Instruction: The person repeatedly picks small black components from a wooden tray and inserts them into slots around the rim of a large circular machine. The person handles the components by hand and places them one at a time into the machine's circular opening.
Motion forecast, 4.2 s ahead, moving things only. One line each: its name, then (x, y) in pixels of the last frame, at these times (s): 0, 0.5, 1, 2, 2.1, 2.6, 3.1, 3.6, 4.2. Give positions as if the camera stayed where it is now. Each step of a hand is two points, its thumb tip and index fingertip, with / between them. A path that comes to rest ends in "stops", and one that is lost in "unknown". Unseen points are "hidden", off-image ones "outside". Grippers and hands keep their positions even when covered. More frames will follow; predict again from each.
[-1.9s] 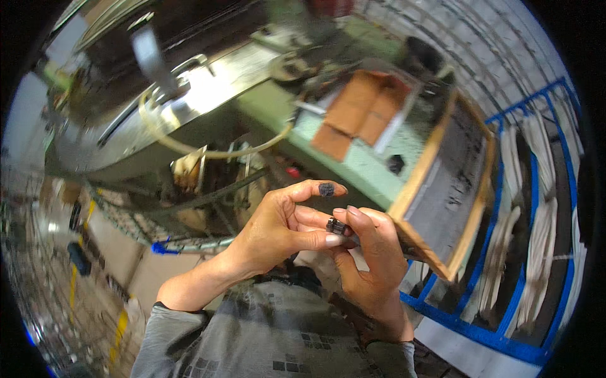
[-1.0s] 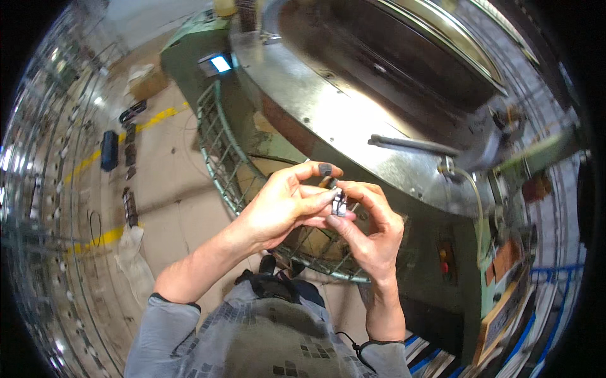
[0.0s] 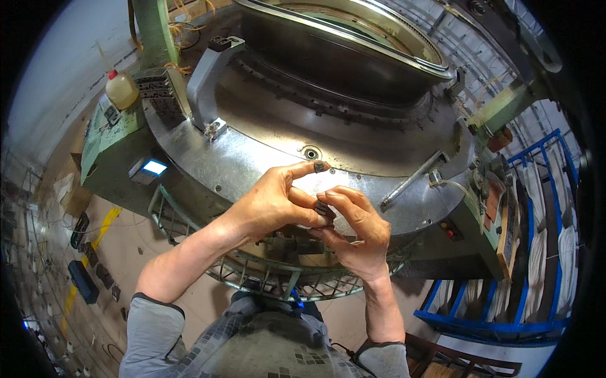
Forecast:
bunch of small dark metal plates: (325, 211) (335, 196) (325, 141) (339, 51) (342, 37) (342, 33) (345, 38) (345, 39) (351, 41)
left hand: (321, 220)/(327, 169) (330, 204)/(329, 188) (330, 152)/(329, 141) (339, 63)/(341, 54) (342, 44)/(340, 38) (339, 30)/(336, 15) (337, 28)/(336, 20) (336, 24)/(338, 21) (334, 27)/(344, 27)
right hand: (319, 226)/(324, 196) (331, 209)/(341, 183) (326, 150)/(329, 132) (342, 52)/(339, 47) (342, 31)/(340, 30) (348, 32)/(347, 32) (344, 30)/(348, 32) (346, 32)/(346, 30) (351, 34)/(353, 33)

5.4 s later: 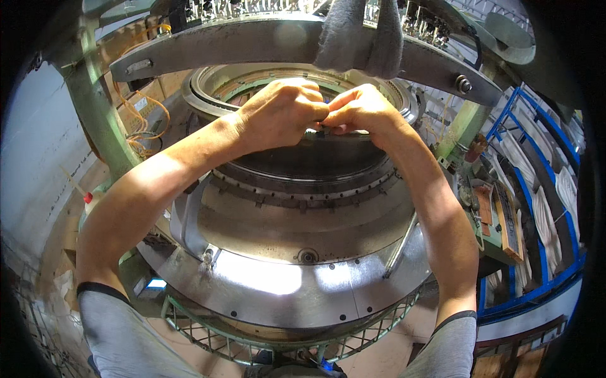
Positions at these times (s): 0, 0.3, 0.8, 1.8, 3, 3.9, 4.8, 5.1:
bunch of small dark metal plates: (319, 129) (319, 128) (329, 131) (333, 130) (333, 135) (357, 132) hidden hidden
left hand: (313, 124)/(316, 121) (311, 123)/(315, 121) (315, 121)/(323, 119) (319, 124)/(332, 121) (314, 123)/(318, 103) (334, 122)/(326, 106) (314, 122)/(317, 104) (304, 133)/(334, 105)
right hand: (325, 122)/(321, 117) (325, 124)/(322, 118) (333, 119)/(330, 116) (338, 121)/(333, 116) (312, 137)/(323, 121) (334, 137)/(347, 123) (390, 183)/(393, 177) (433, 285)/(435, 280)

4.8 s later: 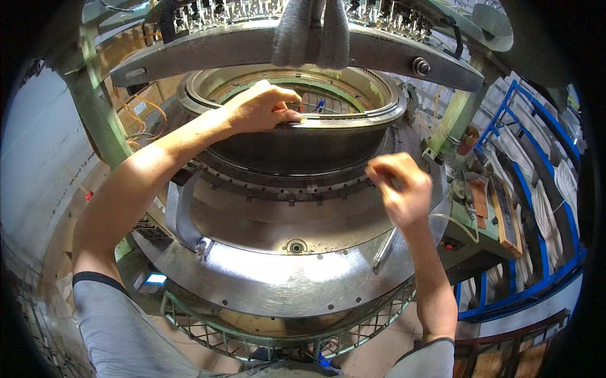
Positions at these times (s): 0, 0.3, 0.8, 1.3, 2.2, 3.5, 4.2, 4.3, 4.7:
left hand: (300, 118)/(303, 102) (291, 130)/(317, 101) (291, 125)/(312, 95) (454, 256)/(462, 237) (499, 240)/(497, 233) (500, 218)/(500, 209) (501, 215)/(500, 205) (503, 213)/(502, 203) (502, 233)/(499, 229)
right hand: (374, 174)/(377, 168) (425, 276)/(426, 271) (476, 291)/(475, 289) (510, 220)/(510, 216) (498, 219)/(498, 212) (497, 215)/(497, 211) (502, 211)/(502, 206) (505, 209)/(505, 204) (506, 232)/(506, 226)

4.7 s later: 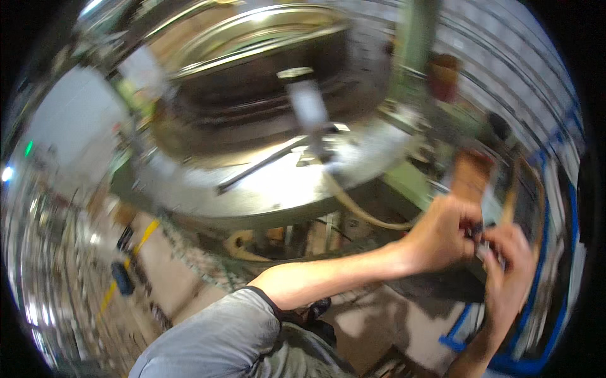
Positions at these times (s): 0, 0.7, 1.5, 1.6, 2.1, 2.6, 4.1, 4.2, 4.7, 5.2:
bunch of small dark metal plates: (479, 239) (190, 172) (212, 136) (212, 138) (208, 139) (203, 137) (197, 139) stops
left hand: (472, 249)/(470, 238) (182, 177)/(191, 153) (204, 139)/(215, 124) (202, 140)/(211, 126) (200, 144)/(207, 133) (192, 140)/(192, 131) (183, 139)/(203, 122) (185, 140)/(204, 122) (189, 145)/(208, 123) (178, 134)/(201, 121)
right hand: (484, 252)/(486, 239) (185, 178)/(178, 167) (203, 148)/(200, 128) (203, 147)/(201, 127) (203, 149)/(194, 123) (204, 137)/(201, 127) (188, 150)/(185, 114) (188, 150)/(186, 115) (189, 152)/(189, 132) (183, 150)/(189, 131)

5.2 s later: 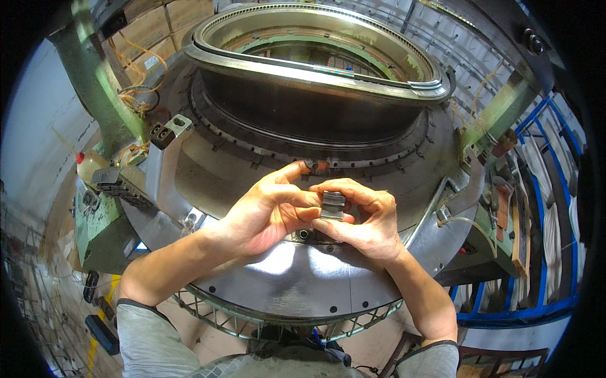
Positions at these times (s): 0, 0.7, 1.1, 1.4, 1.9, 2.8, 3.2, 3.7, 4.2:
bunch of small dark metal plates: (332, 205) (328, 201) (318, 192) (327, 191) (354, 93) (365, 87) stops
left hand: (306, 197)/(319, 168) (323, 209)/(315, 177) (320, 202)/(310, 193) (325, 198)/(317, 189) (369, 113)/(360, 98) (346, 66)/(358, 67) (346, 68)/(355, 66) stops
right hand: (317, 226)/(317, 190) (318, 220)/(316, 185) (321, 204)/(320, 181) (327, 196)/(319, 175) (364, 96)/(351, 84) (359, 82)/(354, 77) stops

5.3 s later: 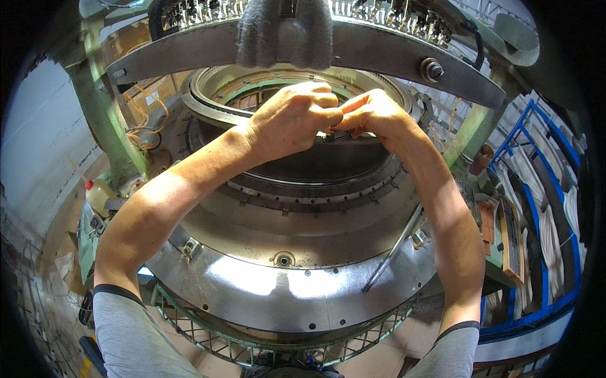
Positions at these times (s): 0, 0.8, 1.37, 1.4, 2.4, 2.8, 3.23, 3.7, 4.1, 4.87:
bunch of small dark metal plates: (337, 133) (344, 133) (350, 132) (350, 132) (358, 133) (360, 131) (359, 132) (360, 132) (362, 131) (366, 131)
left hand: (319, 121)/(328, 121) (333, 127)/(336, 123) (338, 127)/(340, 124) (337, 127)/(341, 124) (345, 125)/(350, 124) (350, 124)/(352, 124) (349, 126)/(354, 123) (351, 127)/(354, 124) (355, 128)/(360, 124) (356, 127)/(361, 123)
right hand: (334, 126)/(332, 122) (343, 126)/(338, 122) (352, 124)/(344, 121) (351, 124)/(344, 121) (357, 125)/(349, 120) (358, 125)/(351, 121) (358, 127)/(348, 118) (359, 128)/(351, 119) (363, 128)/(354, 118) (368, 130)/(357, 122)

